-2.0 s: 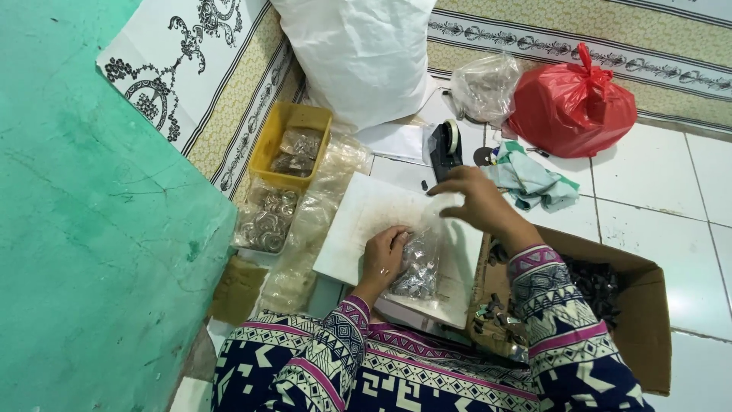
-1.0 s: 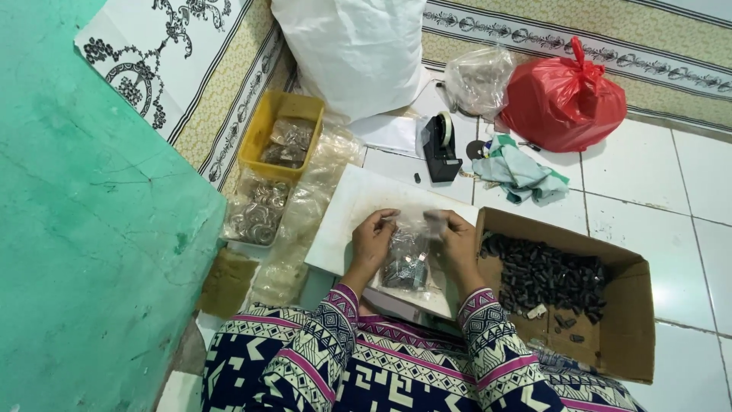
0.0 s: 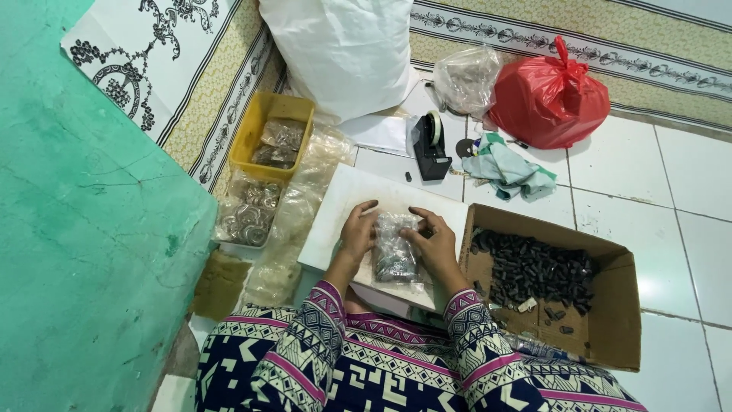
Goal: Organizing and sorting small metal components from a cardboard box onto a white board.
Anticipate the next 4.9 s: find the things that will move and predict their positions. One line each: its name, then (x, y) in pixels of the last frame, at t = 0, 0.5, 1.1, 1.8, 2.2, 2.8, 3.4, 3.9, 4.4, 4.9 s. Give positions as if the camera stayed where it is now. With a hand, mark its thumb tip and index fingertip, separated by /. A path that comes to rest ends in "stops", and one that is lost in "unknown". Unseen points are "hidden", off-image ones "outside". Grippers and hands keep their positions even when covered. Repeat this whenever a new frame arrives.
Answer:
strip of clear tape: hidden hidden hidden hidden hidden hidden hidden (450, 162) (431, 167) (399, 248)
left hand: (379, 222)/(376, 203) (378, 241)/(382, 230) (373, 239)/(383, 229) (386, 250)/(387, 228) (389, 248)/(389, 229) (393, 250)/(394, 222) stops
right hand: (398, 235)/(410, 210) (413, 239)/(412, 227) (394, 255)/(390, 240) (393, 263)/(391, 239) (410, 247)/(408, 235) (453, 152)/(453, 152) (448, 140)/(455, 146) (449, 164)/(457, 170) (431, 170)/(434, 170) (406, 251)/(403, 251)

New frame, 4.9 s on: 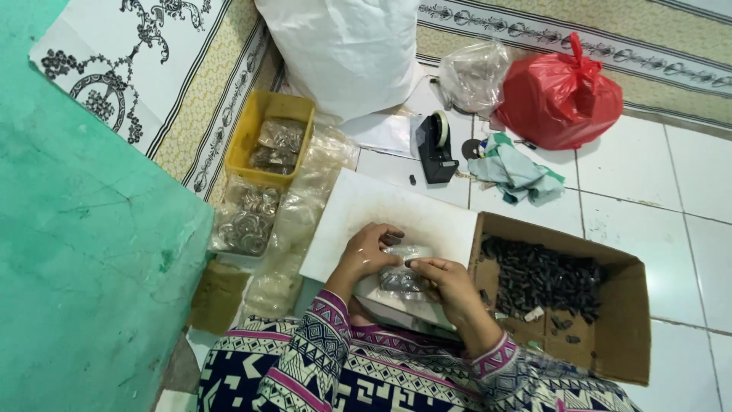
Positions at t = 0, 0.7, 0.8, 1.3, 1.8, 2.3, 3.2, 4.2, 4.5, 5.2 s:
clear plastic bag of metal parts: (404, 275) (402, 266) (401, 265) (402, 267) (420, 249) (416, 242) (404, 253) (333, 217) (308, 174) (279, 143)
left hand: (399, 266)/(399, 236) (398, 260)/(402, 241) (397, 260)/(402, 240) (398, 262)/(403, 240) (391, 251)/(411, 244) (409, 266)/(418, 245) (401, 271)/(386, 257) (301, 214)/(296, 210) (262, 177)/(254, 170) (249, 163)/(239, 143)
right hand: (413, 267)/(410, 266) (407, 270)/(409, 261) (407, 270)/(413, 256) (417, 254)/(435, 241) (436, 276)/(437, 262) (408, 278)/(419, 254) (412, 283)/(423, 275) (323, 225)/(330, 213) (301, 171)/(309, 165) (307, 160)/(308, 149)

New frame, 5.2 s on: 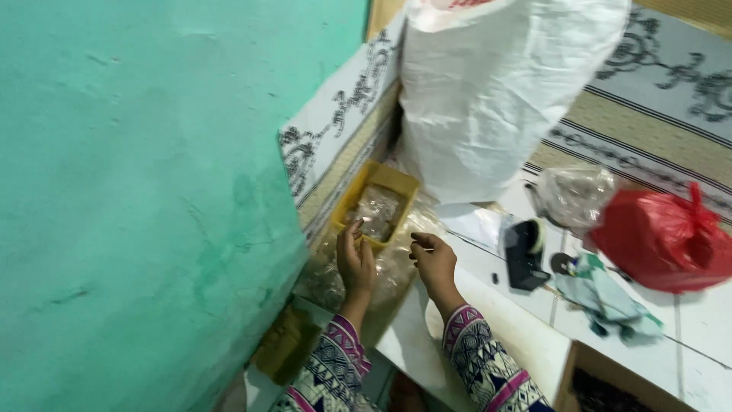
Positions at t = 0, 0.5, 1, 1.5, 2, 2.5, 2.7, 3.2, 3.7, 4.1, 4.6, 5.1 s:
small black metal component: hidden hidden hidden hidden hidden outside outside outside outside outside outside (498, 407)
left hand: (365, 240)/(363, 221) (534, 394)/(541, 377) outside outside outside outside outside outside outside outside outside outside
right hand: (415, 247)/(416, 236) outside outside outside outside outside outside outside outside outside outside outside

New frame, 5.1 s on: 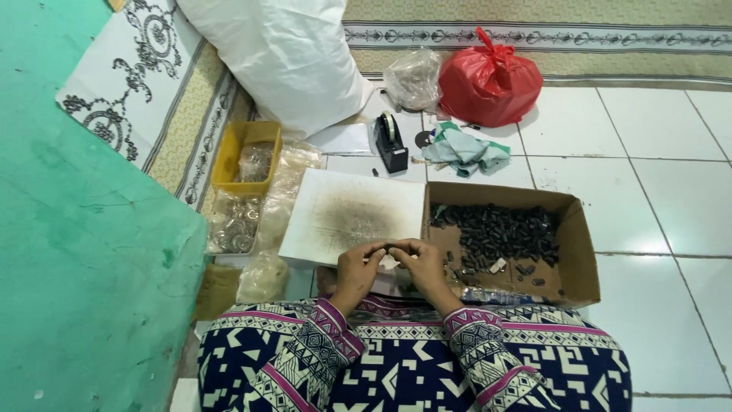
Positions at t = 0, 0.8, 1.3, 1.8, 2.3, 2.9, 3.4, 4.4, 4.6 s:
small black metal component: (387, 246) (335, 230) stops
small black metal component: hidden hidden hidden hidden hidden hidden (434, 248) (413, 263) (415, 263)
left hand: (382, 250)/(385, 244) (322, 229)/(327, 217) (319, 230)/(329, 216) (411, 254)/(423, 248) (458, 249)/(460, 249) (459, 248)/(460, 247) (435, 245)/(433, 240) (410, 269)/(409, 260) (409, 268)/(408, 260)
right hand: (391, 252)/(394, 245) (333, 235)/(335, 229) (333, 238)/(336, 228) (452, 261)/(449, 251) (467, 257)/(467, 257) (471, 248)/(465, 246) (446, 250)/(441, 247) (416, 265)/(416, 260) (420, 265)/(419, 259)

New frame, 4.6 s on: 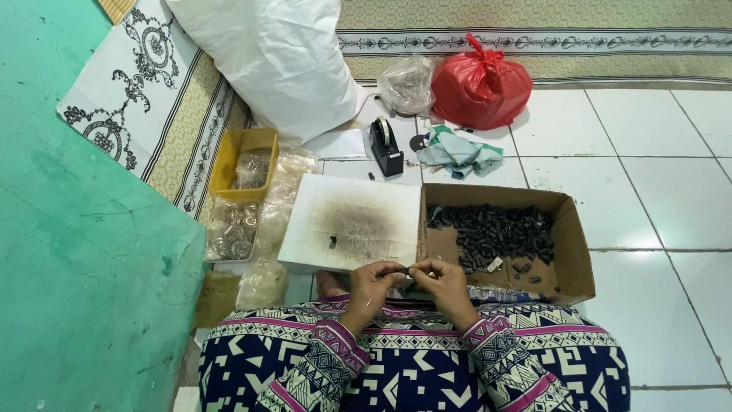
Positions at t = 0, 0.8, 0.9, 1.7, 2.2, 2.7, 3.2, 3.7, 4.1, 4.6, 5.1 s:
small black metal component: (408, 271) (403, 275) (401, 276) (359, 240) (332, 229) stops
left hand: (402, 277)/(401, 269) (395, 277)/(395, 270) (395, 279)/(395, 272) (348, 242)/(350, 236) (314, 220)/(320, 212) (314, 219)/(319, 210) (384, 231)/(384, 219) (470, 259)/(474, 254) (468, 268)/(469, 254) (466, 266)/(464, 259) (459, 250)/(458, 248)
right hand: (412, 273)/(412, 267) (405, 275)/(407, 271) (405, 277)/(406, 275) (357, 244)/(360, 238) (333, 230)/(334, 226) (331, 232)/(330, 225) (436, 233)/(432, 226) (489, 257)/(485, 251) (485, 256)/(482, 254) (488, 258)/(484, 257) (481, 248)/(479, 240)

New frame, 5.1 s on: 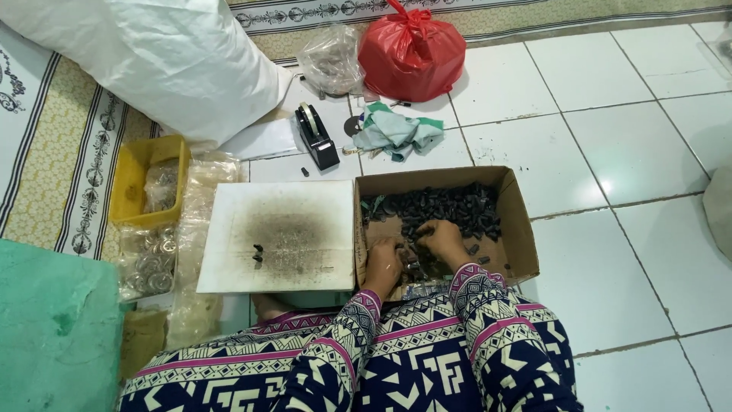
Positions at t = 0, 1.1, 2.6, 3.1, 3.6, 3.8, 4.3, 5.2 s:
small black metal component: hidden hidden (329, 291) (319, 280) (264, 253) (250, 243) (241, 235) (244, 243)
left hand: (399, 249)/(399, 247) (395, 244)/(387, 240) (330, 295)/(329, 286) (318, 283)/(318, 275) (264, 259)/(266, 252) (244, 247)/(244, 238) (234, 233)/(240, 221) (316, 252)/(316, 242)
right hand: (423, 243)/(422, 233) (434, 250)/(438, 256) (335, 291)/(333, 290) (324, 277)/(327, 276) (269, 261)/(276, 252) (259, 249)/(265, 239) (257, 238)/(257, 232) (368, 234)/(364, 223)

